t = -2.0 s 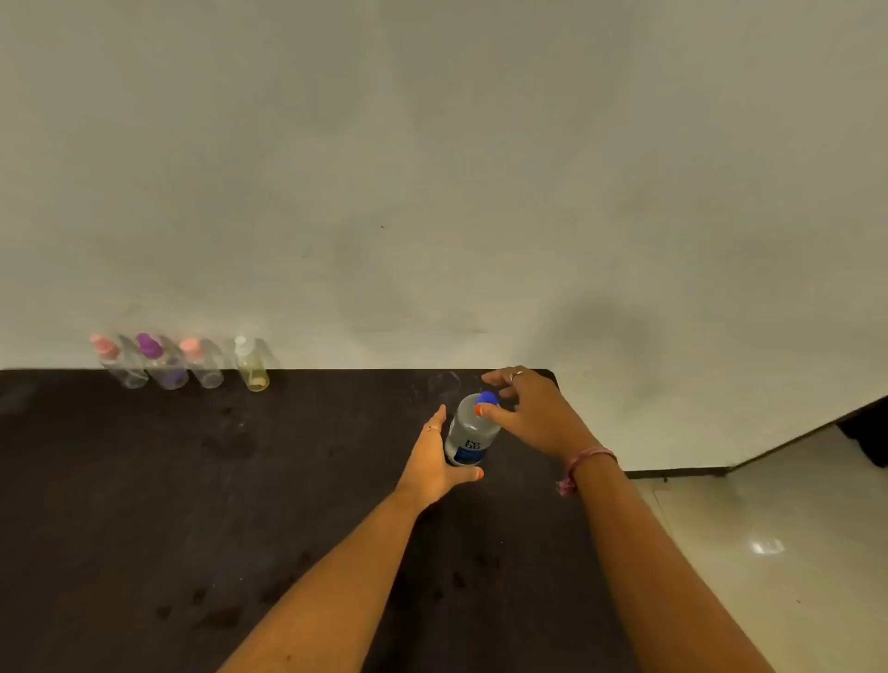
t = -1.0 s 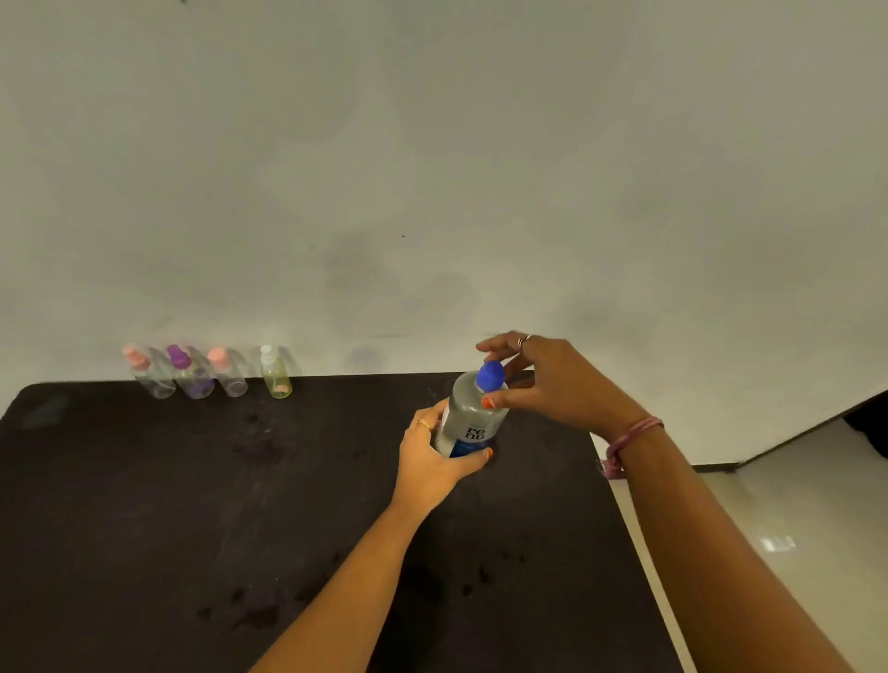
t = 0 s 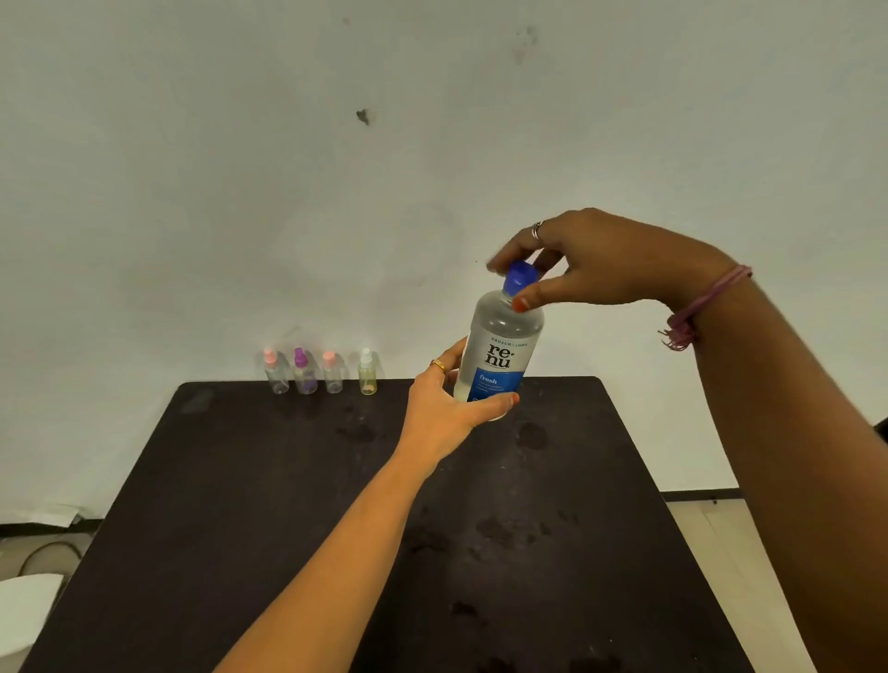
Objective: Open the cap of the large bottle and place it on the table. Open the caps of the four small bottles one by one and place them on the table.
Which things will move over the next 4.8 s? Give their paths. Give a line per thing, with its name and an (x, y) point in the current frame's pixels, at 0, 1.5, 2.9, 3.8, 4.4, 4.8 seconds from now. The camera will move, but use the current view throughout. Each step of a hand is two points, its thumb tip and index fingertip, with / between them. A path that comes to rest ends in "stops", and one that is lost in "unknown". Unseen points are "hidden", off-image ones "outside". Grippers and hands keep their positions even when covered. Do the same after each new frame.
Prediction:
large clear Renu bottle: (499, 351) (537, 381) (540, 509) (533, 513) stops
blue bottle cap: (522, 279) (584, 303) (579, 558) (575, 567) stops
left hand: (510, 392)/(470, 339) (547, 424)/(504, 369) (552, 548)/(526, 501) (516, 556)/(483, 486) (354, 486)/(333, 447) (322, 424)/(302, 394)
right hand: (507, 302)/(488, 261) (562, 319)/(557, 294) (577, 572)/(577, 544) (556, 574)/(565, 536) (419, 480)/(426, 451) (370, 383)/(376, 362)

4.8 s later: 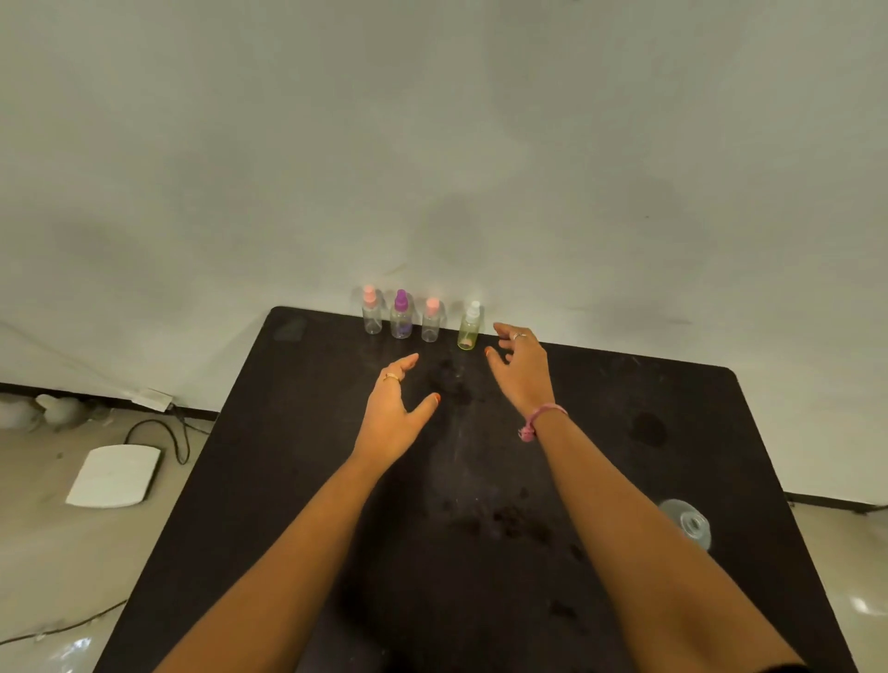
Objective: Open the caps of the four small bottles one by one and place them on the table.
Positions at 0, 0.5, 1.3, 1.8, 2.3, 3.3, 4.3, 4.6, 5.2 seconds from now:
small yellowish bottle: (469, 332) (468, 333) (468, 347) (496, 351) (519, 349) (561, 357) (598, 382) (597, 388) (607, 400)
white spray top with tube: (475, 309) (474, 311) (491, 306) (540, 302) (574, 311) (627, 312) (696, 346) (690, 345) (702, 360)
left hand: (436, 393)/(414, 353) (424, 389)/(404, 351) (484, 373)/(457, 329) (507, 378)/(475, 336) (526, 385)/(497, 338) (584, 398)/(541, 354) (616, 431)/(576, 367) (615, 434)/(577, 376) (618, 443)/(583, 382)
right hand: (488, 350)/(495, 325) (479, 317)/(475, 299) (497, 303)/(487, 285) (507, 301)/(529, 316) (547, 306)/(553, 314) (593, 320)/(580, 318) (635, 362)/(639, 333) (636, 369)/(643, 337) (648, 378)/(648, 332)

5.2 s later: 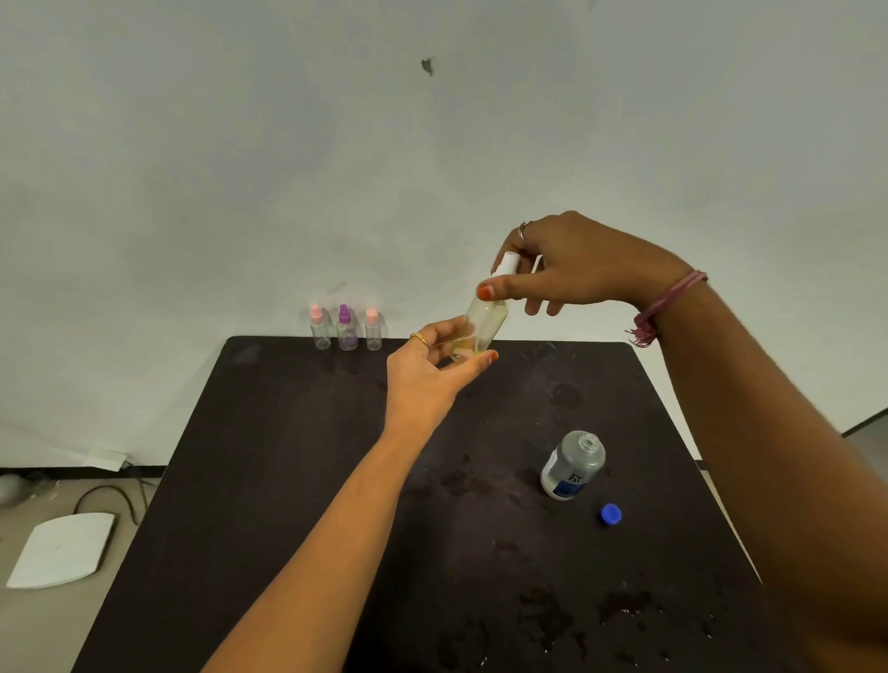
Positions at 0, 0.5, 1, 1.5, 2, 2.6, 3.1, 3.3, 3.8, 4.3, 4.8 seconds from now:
small yellowish bottle: (480, 326) (480, 329) (468, 336) (445, 352) (457, 417) (461, 458) (465, 464) stops
white spray top with tube: (505, 268) (524, 262) (553, 247) (570, 255) (500, 431) (498, 501) (499, 502) (496, 502) (484, 508) stops
left hand: (490, 352)/(464, 319) (489, 356)/(462, 325) (477, 367)/(451, 336) (459, 374)/(435, 348) (471, 437)/(449, 415) (468, 480)/(457, 455) (468, 485)/(456, 460) (470, 489)/(453, 453) (413, 468)/(411, 429) (345, 391)/(330, 368) (317, 380)/(303, 363)
right hand: (483, 288)/(490, 269) (501, 280)/(501, 266) (529, 262)/(530, 250) (545, 260)/(552, 246) (491, 431)/(499, 419) (483, 503)/(503, 495) (483, 504)/(503, 494) (481, 506)/(502, 492) (488, 452)/(501, 435) (400, 343)/(402, 334) (377, 335)/(363, 306)

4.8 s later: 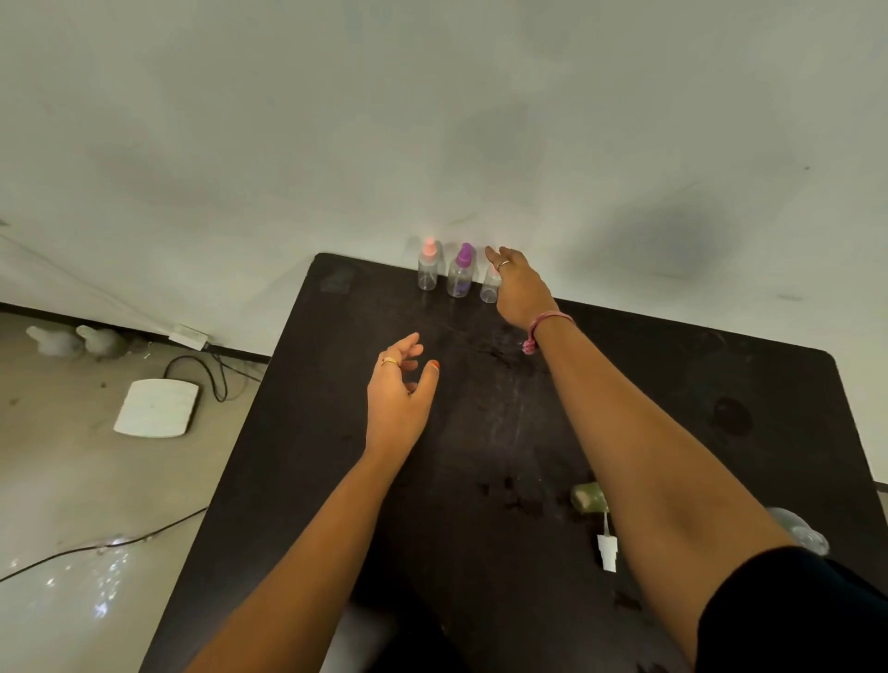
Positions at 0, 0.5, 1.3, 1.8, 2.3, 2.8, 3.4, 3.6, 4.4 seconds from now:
small clear bottle: (490, 287) (500, 290) (502, 345) (515, 353) (533, 380) (540, 400) (539, 422) stops
pink screw cap: (513, 274) (524, 284) (534, 306) (551, 318) (579, 354) (587, 382) (587, 414) (582, 402) (598, 391)
left hand: (432, 361)/(415, 332) (427, 369)/(413, 340) (515, 372)/(479, 318) (529, 407)/(483, 337) (546, 434)/(500, 362) (553, 451)/(512, 387) (550, 464)/(518, 406) stops
right hand: (504, 296)/(491, 250) (527, 284)/(521, 273) (514, 313)/(512, 297) (532, 330)/(521, 314) (542, 376)/(552, 340) (548, 423)/(548, 331) (552, 447)/(541, 356) (552, 412)/(554, 380) (576, 402)/(579, 378)

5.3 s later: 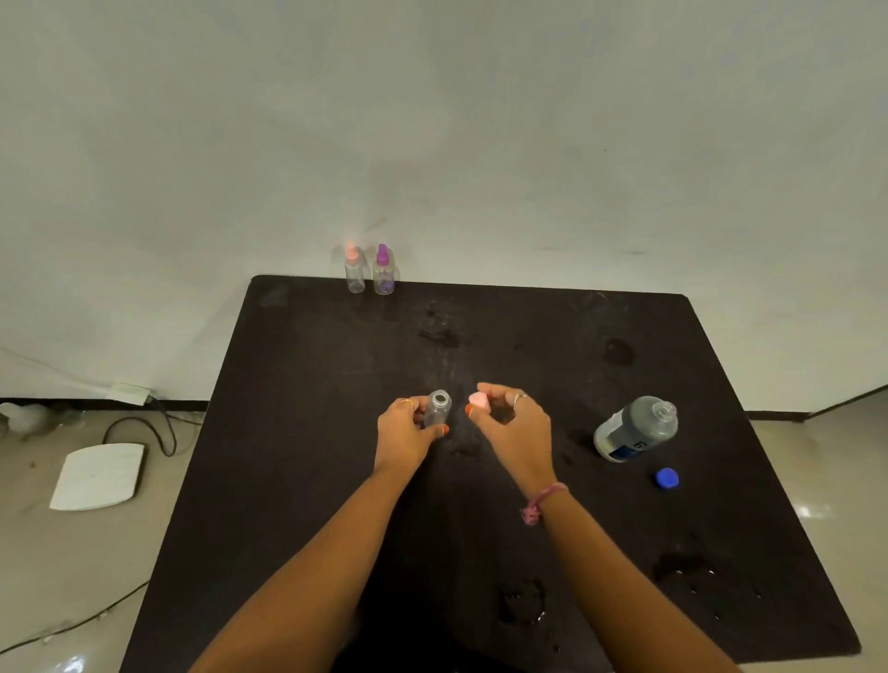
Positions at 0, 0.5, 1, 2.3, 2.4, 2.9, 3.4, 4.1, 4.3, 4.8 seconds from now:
small clear bottle: (437, 408) (448, 420) stops
pink screw cap: (477, 401) (474, 464) stops
small bottle with purple label: (383, 279) (383, 279) (383, 279) (372, 275) (373, 275) (373, 293) (350, 320) (367, 353) (378, 358) (386, 359)
purple spray top with tube: (382, 255) (382, 255) (382, 255) (378, 258) (379, 260) (391, 272) (373, 288) (390, 311) (404, 308) (416, 312)
left hand: (444, 429)/(433, 404) (453, 439)/(441, 412) (448, 449)/(437, 414) (330, 351)/(321, 328) (326, 352)/(317, 329) (344, 339)/(311, 309) (371, 350)/(342, 313) (385, 383)/(355, 340) (393, 386)/(364, 343) (400, 385)/(372, 342)
right hand: (472, 404)/(479, 387) (468, 468)/(472, 450) (487, 471)/(477, 435) (385, 275)/(373, 246) (384, 272)/(381, 252) (398, 263)/(396, 261) (374, 275)/(375, 272) (374, 331)/(359, 282) (381, 327)/(389, 310) (387, 331)/(392, 293)

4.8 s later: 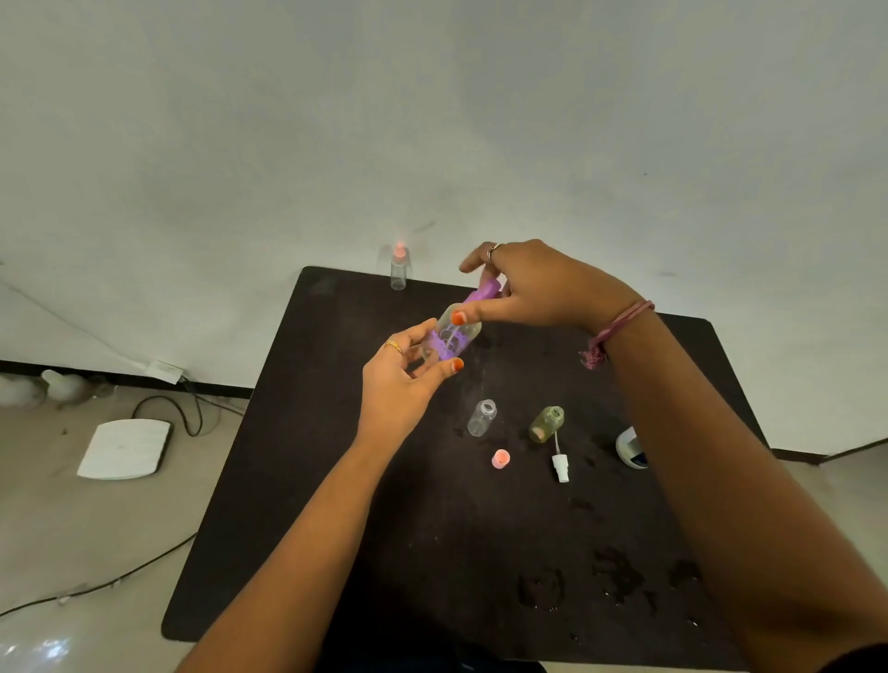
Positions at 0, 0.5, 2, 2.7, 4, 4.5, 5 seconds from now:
small bottle with purple label: (452, 333) (453, 340) (399, 389) (420, 415) stops
purple spray top with tube: (484, 293) (488, 301) (475, 405) (446, 445) (437, 450) stops
left hand: (456, 362)/(431, 323) (459, 372)/(435, 331) (412, 412)/(384, 387) (426, 434)/(412, 411) (366, 367)/(355, 348) (350, 305)/(341, 287) (349, 311)/(340, 293)
right hand: (457, 308)/(458, 278) (477, 321)/(459, 302) (457, 394)/(468, 396) (442, 441)/(456, 432) (465, 374)/(466, 359) (424, 262)/(420, 248) (409, 268)/(403, 249)

